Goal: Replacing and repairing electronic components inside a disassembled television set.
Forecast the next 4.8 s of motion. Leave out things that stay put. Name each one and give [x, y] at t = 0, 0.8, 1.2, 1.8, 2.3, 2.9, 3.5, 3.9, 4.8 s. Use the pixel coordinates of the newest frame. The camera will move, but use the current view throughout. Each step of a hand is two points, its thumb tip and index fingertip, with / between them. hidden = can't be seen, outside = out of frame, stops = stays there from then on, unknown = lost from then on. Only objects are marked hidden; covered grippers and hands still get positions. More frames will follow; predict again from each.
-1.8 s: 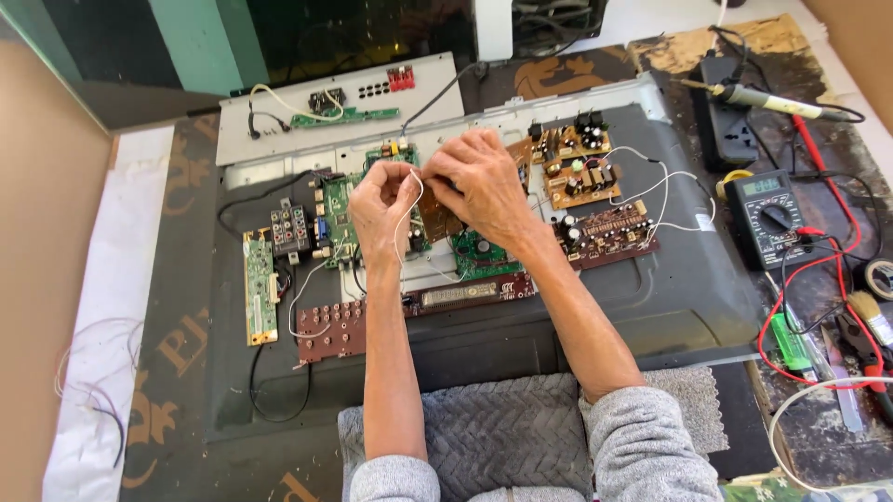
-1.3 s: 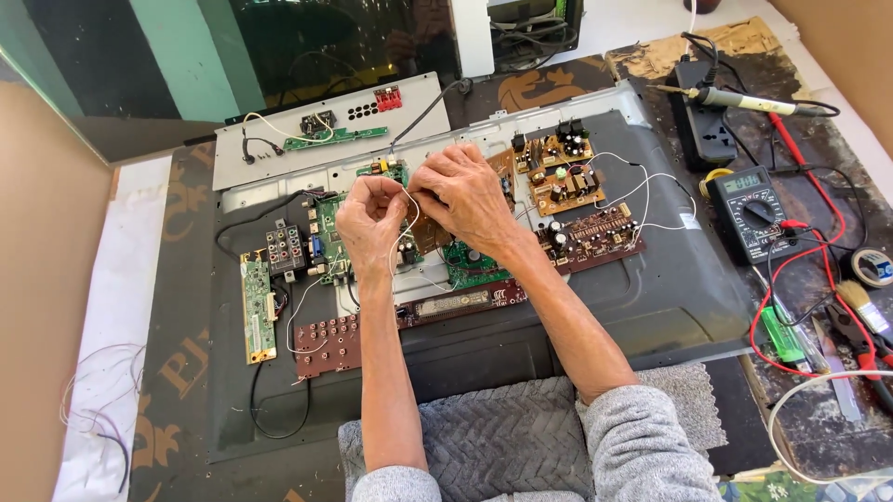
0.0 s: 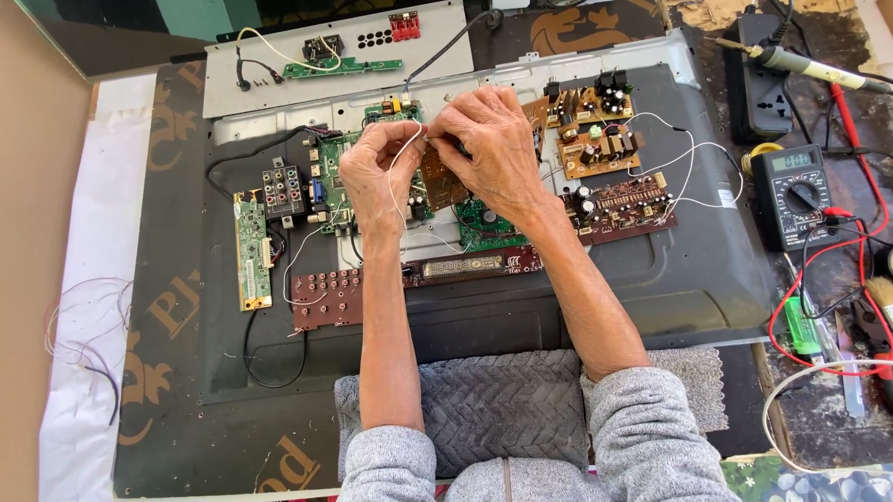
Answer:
brown circuit board: [479, 156] [483, 141] [484, 139] stops
thin white wire: [391, 184] [391, 175] [392, 172] [396, 168] [409, 177] [396, 179] [399, 172] [390, 169] [383, 166]
left hand: [424, 143]/[421, 130] [419, 125]/[417, 118] [420, 120]/[418, 115] [420, 116]/[416, 110] [417, 114]/[418, 107] [417, 113]/[409, 112] [418, 117]/[417, 111] [418, 112]/[414, 107] [420, 119]/[421, 106]
right hand: [434, 139]/[434, 136] [433, 118]/[437, 123] [433, 116]/[440, 122] [434, 112]/[440, 118] stops

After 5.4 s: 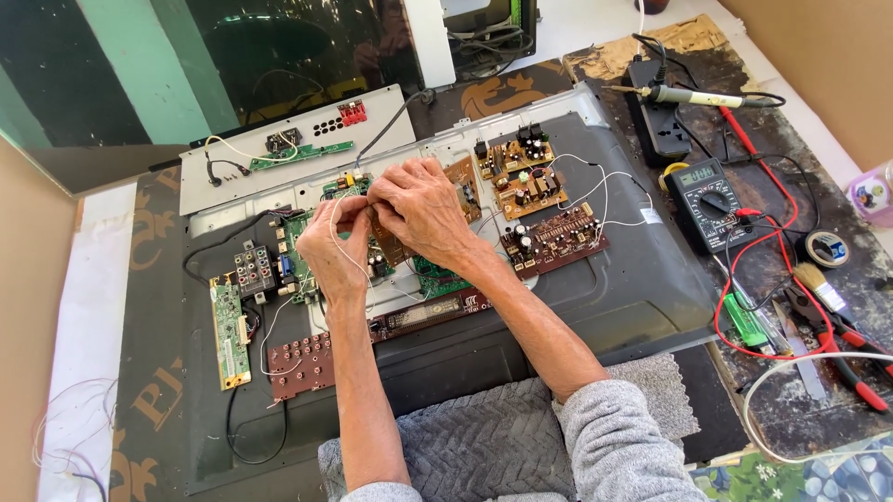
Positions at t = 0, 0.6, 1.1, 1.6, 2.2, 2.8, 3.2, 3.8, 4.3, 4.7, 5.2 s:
brown circuit board: [423, 212] [422, 211] [423, 214] [422, 213] [421, 215] [420, 216] [419, 216] [418, 219] [422, 219] [432, 222] [426, 230]
thin white wire: [342, 250] [341, 247] [344, 250] [344, 248] [344, 250] [344, 250] [339, 252] [339, 256] [339, 259] [344, 265] [362, 280]
left hand: [369, 206]/[368, 197] [370, 207]/[372, 200] [372, 208]/[373, 202] [371, 204]/[373, 200] [375, 207]/[373, 200] [373, 209]/[373, 203] [371, 208]/[370, 206] [371, 205]/[367, 204] [370, 207]/[371, 208] [387, 217]/[382, 225] [393, 236]/[390, 234]
right hand: [377, 200]/[379, 203] [378, 199]/[380, 203] [378, 205]/[379, 205] [377, 205]/[378, 204] [374, 205]/[378, 206] [372, 206]/[374, 210] [369, 206]/[372, 209] [368, 207]/[372, 208] [366, 211]/[364, 196] [366, 210]/[348, 202] [356, 238]/[343, 231]

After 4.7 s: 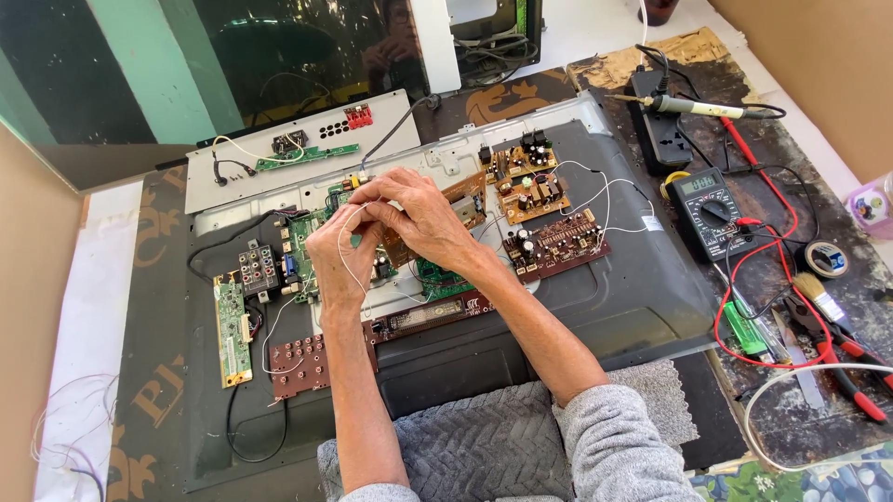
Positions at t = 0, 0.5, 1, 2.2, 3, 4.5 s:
brown circuit board: [433, 220] [427, 228] [415, 232] [409, 238] [410, 236] [423, 222]
thin white wire: [345, 262] [363, 277] [412, 250] [424, 257] [422, 252] [388, 253]
left hand: [388, 215]/[383, 222] [393, 233]/[391, 231] [381, 223]/[382, 222] [359, 224]/[362, 220] [365, 227]/[360, 223] [371, 219]/[370, 221]
right hand: [367, 207]/[349, 199] [356, 235]/[344, 228] [376, 195]/[371, 201] [407, 227]/[403, 233] [405, 227]/[400, 230] [387, 218]/[395, 217]

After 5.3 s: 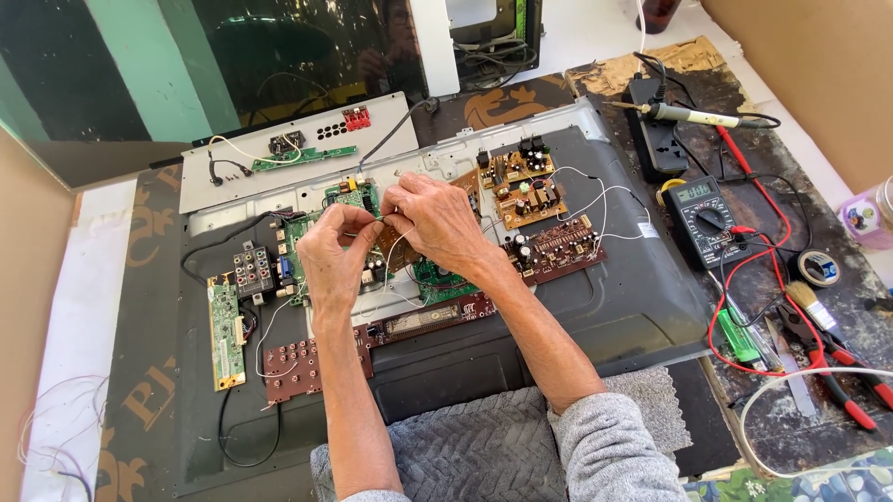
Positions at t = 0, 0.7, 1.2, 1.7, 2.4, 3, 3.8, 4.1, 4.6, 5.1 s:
thin white wire: [389, 255] [387, 254] [383, 257] [376, 259] [361, 243] [367, 245] [378, 254] [364, 264] [368, 242] [368, 242]
left hand: [382, 221]/[372, 223] [378, 223]/[373, 223] [373, 224]/[372, 227] [377, 230]/[375, 230] [354, 209]/[350, 205] [365, 198]/[364, 196] [370, 192]/[376, 196] [381, 230]/[380, 217] [350, 238]/[349, 237] [365, 224]/[365, 212]
right hand: [387, 217]/[397, 214] [388, 220]/[395, 218] [388, 220]/[396, 218] [389, 221]/[394, 221] [421, 176]/[422, 156] [450, 161]/[452, 143] [448, 168]/[450, 154] [446, 169]/[446, 155] [443, 171]/[443, 159] [427, 173]/[425, 167]

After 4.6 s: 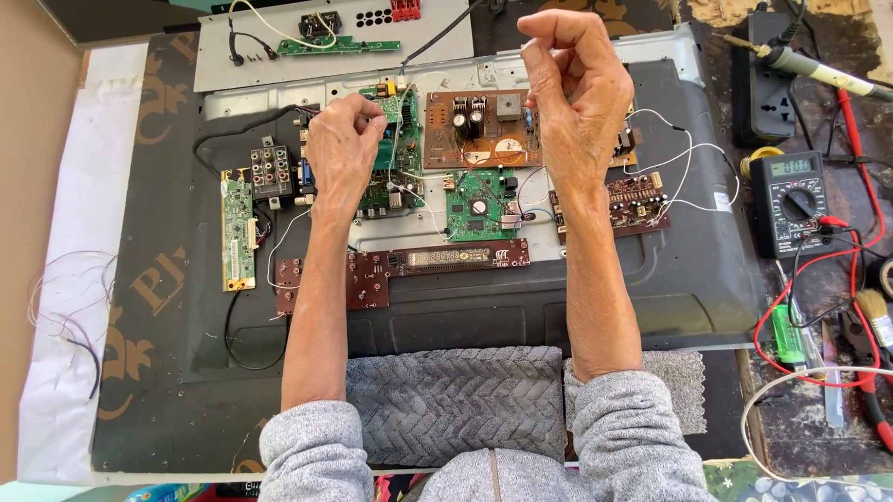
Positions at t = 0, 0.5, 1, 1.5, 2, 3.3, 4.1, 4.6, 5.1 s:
left hand: [379, 121]/[378, 120] [405, 105]/[408, 88] [407, 114]/[410, 107] [379, 104]/[382, 101] [358, 97]/[362, 94] [296, 118]/[306, 110] [310, 124]/[318, 116] [299, 131]/[306, 126] [310, 137]/[304, 129]
right hand: [521, 49]/[528, 30] [496, 50]/[497, 38] [483, 45]/[471, 38] [472, 53]/[467, 48] [472, 53]/[467, 50] [440, 96]/[433, 95] [456, 141]/[456, 138] [512, 291]/[507, 293] [513, 432]/[518, 462]

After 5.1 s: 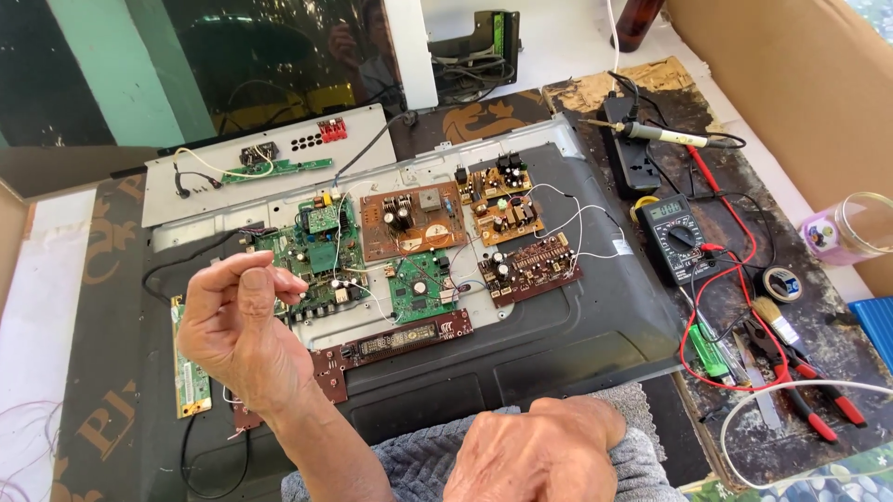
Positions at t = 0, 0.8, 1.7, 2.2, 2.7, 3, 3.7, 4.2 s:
thin red-orange wire: [420, 244] [420, 244] [420, 244] [420, 244] [407, 251] [389, 259] [401, 250] [417, 249]
left hand: [259, 269]/[253, 264] [268, 266]/[262, 266] [263, 273]/[258, 263] [263, 267]/[264, 260] [271, 265]/[271, 258] stops
right hand: [440, 487]/outside [471, 216]/[468, 203] [476, 263]/[474, 237] [479, 243]/[470, 231] [456, 241]/[454, 232] [434, 263]/[431, 260] [454, 247]/[451, 246] [472, 242]/[472, 243]

